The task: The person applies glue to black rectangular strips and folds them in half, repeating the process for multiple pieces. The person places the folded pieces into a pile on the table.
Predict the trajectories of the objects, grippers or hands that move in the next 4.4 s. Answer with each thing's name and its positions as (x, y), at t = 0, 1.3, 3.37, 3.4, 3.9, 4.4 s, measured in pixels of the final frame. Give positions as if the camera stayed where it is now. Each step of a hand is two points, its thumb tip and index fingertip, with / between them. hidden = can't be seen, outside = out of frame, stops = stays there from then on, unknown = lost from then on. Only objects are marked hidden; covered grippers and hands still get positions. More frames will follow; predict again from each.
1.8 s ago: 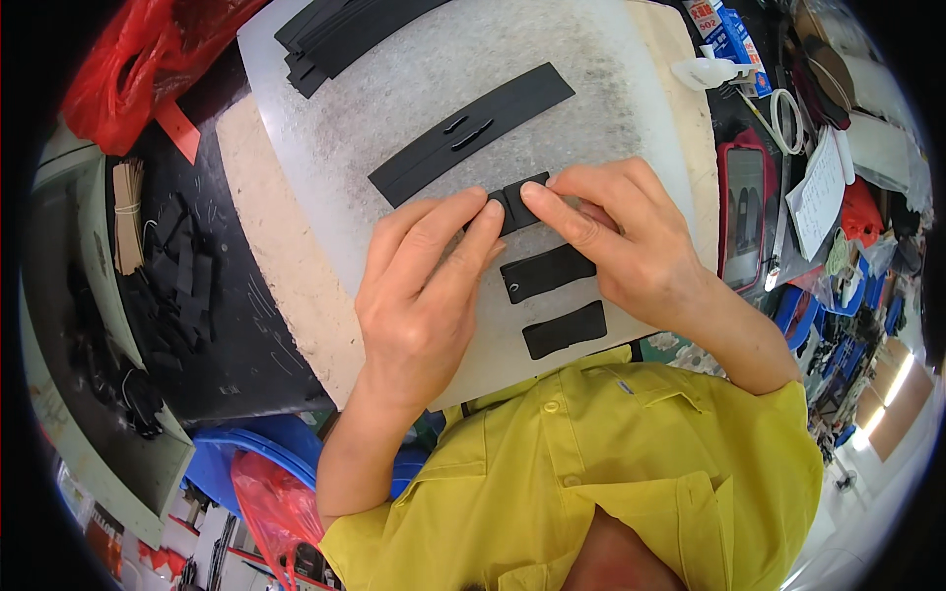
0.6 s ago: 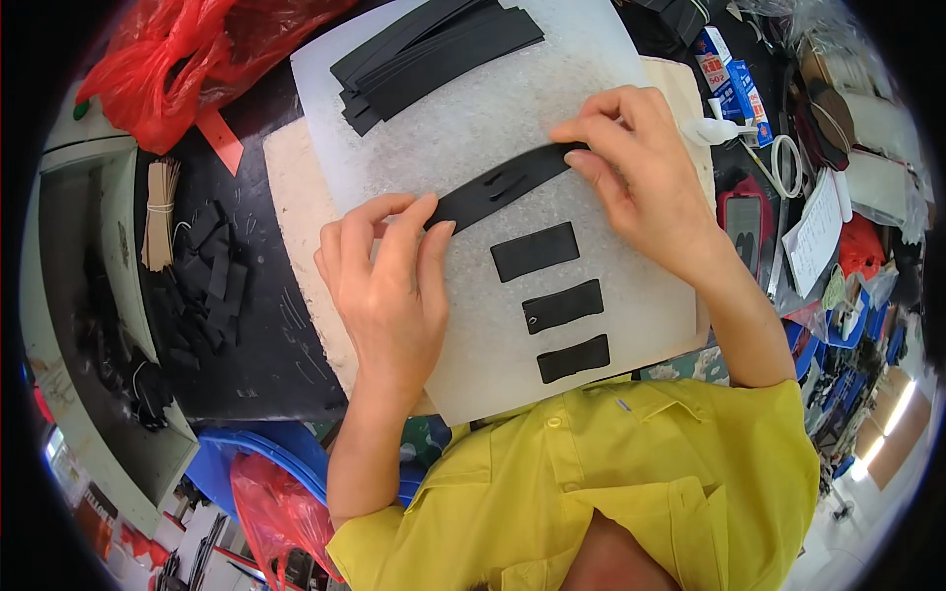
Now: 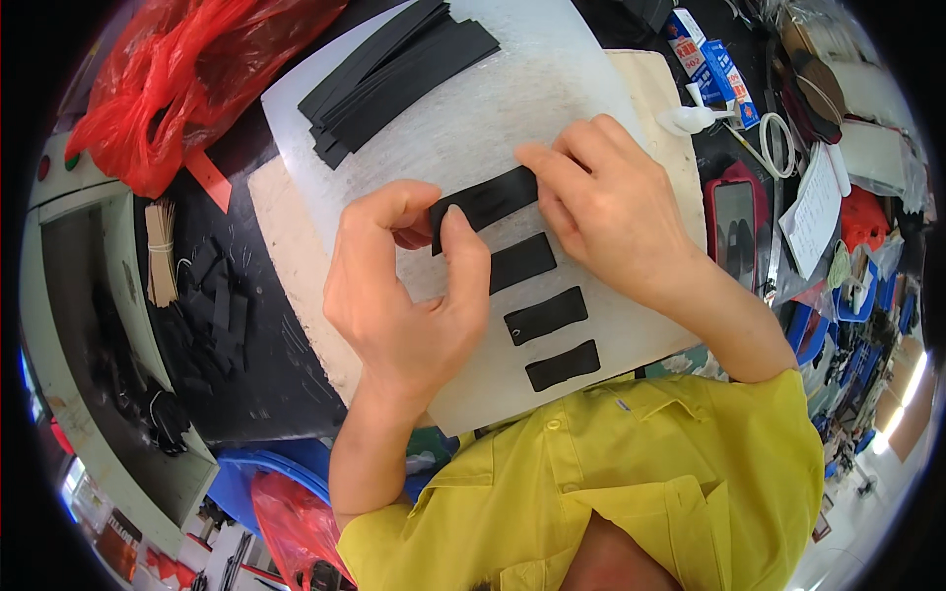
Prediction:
black rectangular strip: hidden hidden hidden hidden (460, 175) (468, 218)
left hand: (448, 216)/(429, 198) (447, 242)/(461, 204) (223, 337)/(193, 332) (229, 350)/(203, 344) (413, 216)/(412, 185) (487, 304)/(491, 291)
right hand: (548, 181)/(537, 162) (540, 223)/(490, 182) (271, 281)/(233, 232) (287, 229)/(257, 183) (550, 231)/(539, 208) (611, 205)/(602, 175)

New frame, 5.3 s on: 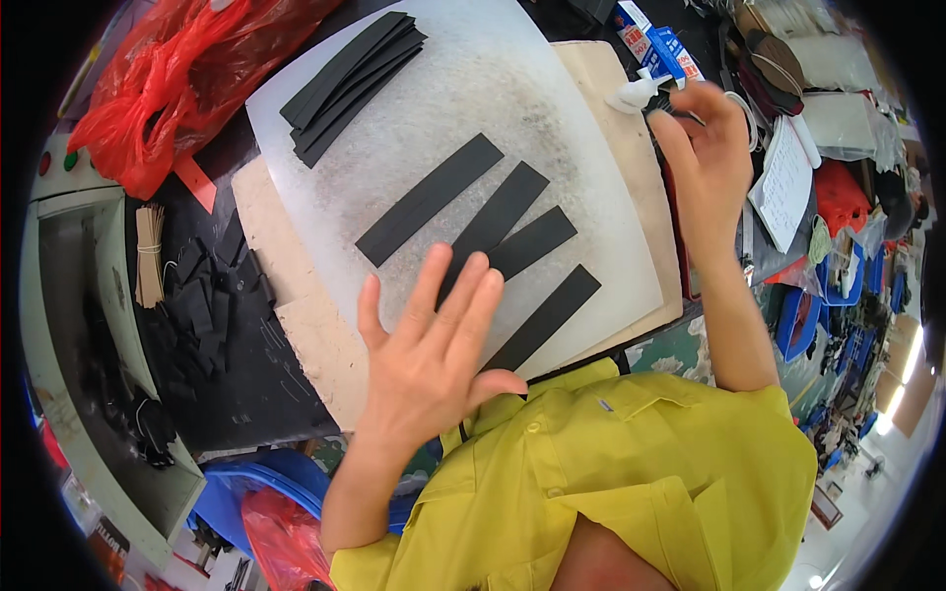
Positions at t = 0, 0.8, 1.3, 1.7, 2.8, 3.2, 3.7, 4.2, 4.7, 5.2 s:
black rectangular strip: (511, 254) (489, 290) stops
black rectangular strip: (488, 229) (463, 235) stops
small white glue bottle: (637, 93) (688, 185) (638, 297) (575, 334) (522, 310) (535, 267) (497, 219) (442, 203) (478, 155) (639, 88)
left hand: (528, 379)/(473, 265) (494, 403)/(443, 282) (524, 421)/(495, 380) (526, 427)/(491, 385) (515, 405)/(462, 345) (513, 407)/(460, 343) (495, 359)/(437, 292) (469, 338)/(409, 265) (461, 324)/(404, 261) (430, 366)/(421, 351)
right hand: (637, 133)/(669, 92) (654, 196)/(656, 153) (618, 302)/(630, 269) (605, 341)/(585, 317) (564, 323)/(553, 302) (583, 297)/(565, 260) (554, 264)/(524, 217) (517, 233)/(479, 192) (536, 184)/(521, 153) (640, 108)/(660, 80)

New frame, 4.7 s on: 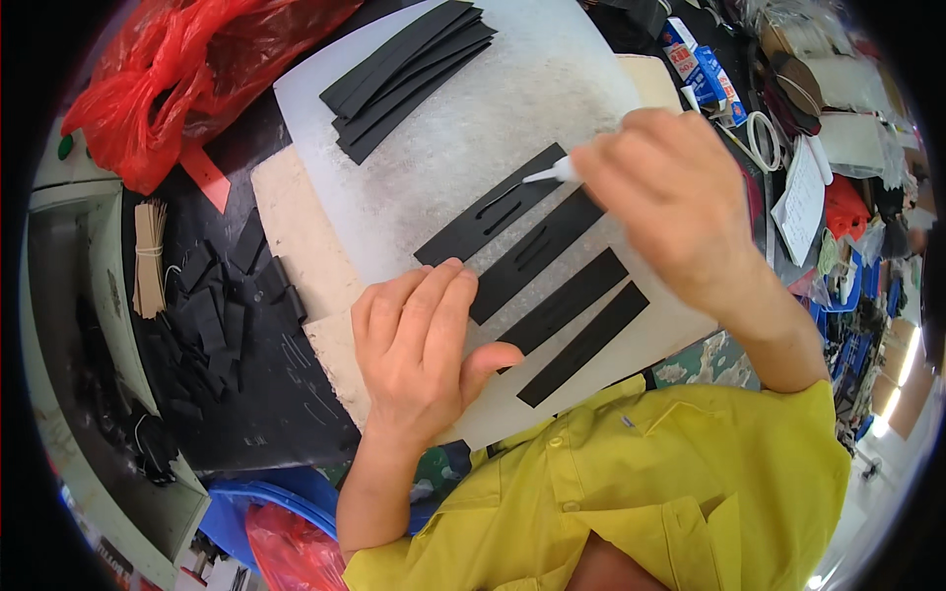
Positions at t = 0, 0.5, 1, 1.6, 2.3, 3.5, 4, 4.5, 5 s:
small white glue bottle: (572, 168) (692, 108) stops
left hand: (530, 344)/(462, 276) (484, 388)/(481, 373) (531, 387)/(524, 371) (561, 385)/(571, 368) (559, 376)/(576, 360) (520, 342)/(514, 339) (537, 347)/(553, 317) (535, 346)/(550, 316) (514, 348)/(532, 318)
right hand: (610, 201)/(602, 169) (687, 126)/(705, 99) (640, 311)/(638, 298) (628, 361)/(606, 344) (614, 373)/(592, 342) (615, 291)/(603, 276) (615, 325)/(584, 295) (607, 338)/(577, 298) (604, 309)/(586, 287)

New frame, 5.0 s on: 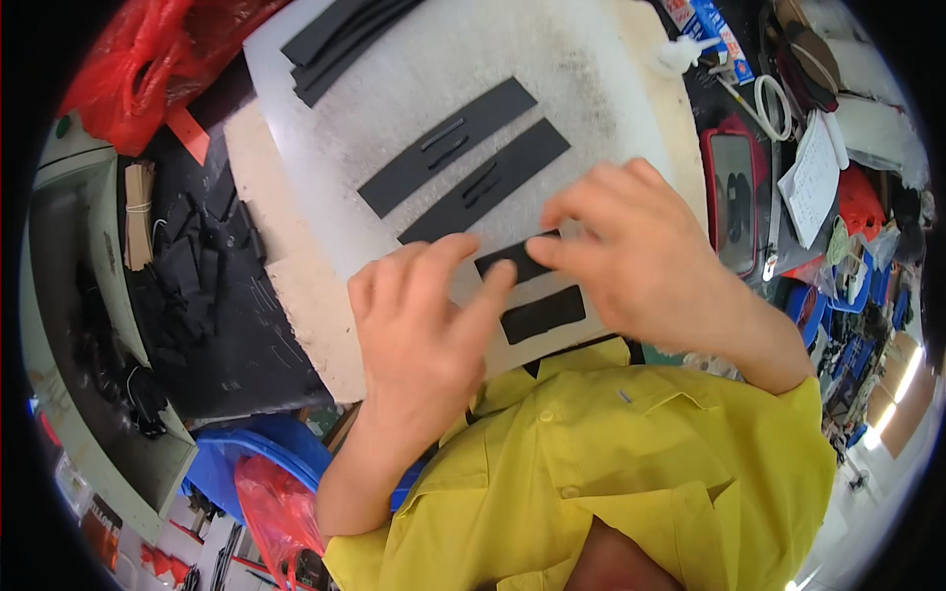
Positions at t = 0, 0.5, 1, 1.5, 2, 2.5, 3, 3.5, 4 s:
black rectangular strip: (483, 185) (498, 203) (502, 205) (503, 204) (506, 205) (495, 209) stops
left hand: (469, 294)/(486, 262) (426, 247)/(418, 229) (477, 250)/(482, 214) (474, 250)/(485, 212) (470, 261)/(483, 215) (402, 215)/(394, 171) (416, 168)/(394, 154) (428, 191)/(432, 143) (426, 191)/(434, 144)
right hand: (571, 260)/(548, 232) (577, 183)/(559, 151) (567, 223)/(527, 181) (570, 235)/(512, 188) (559, 241)/(516, 191) (547, 127)/(501, 92) (515, 136)/(497, 109) (537, 167)/(473, 118) (534, 171)/(474, 123)

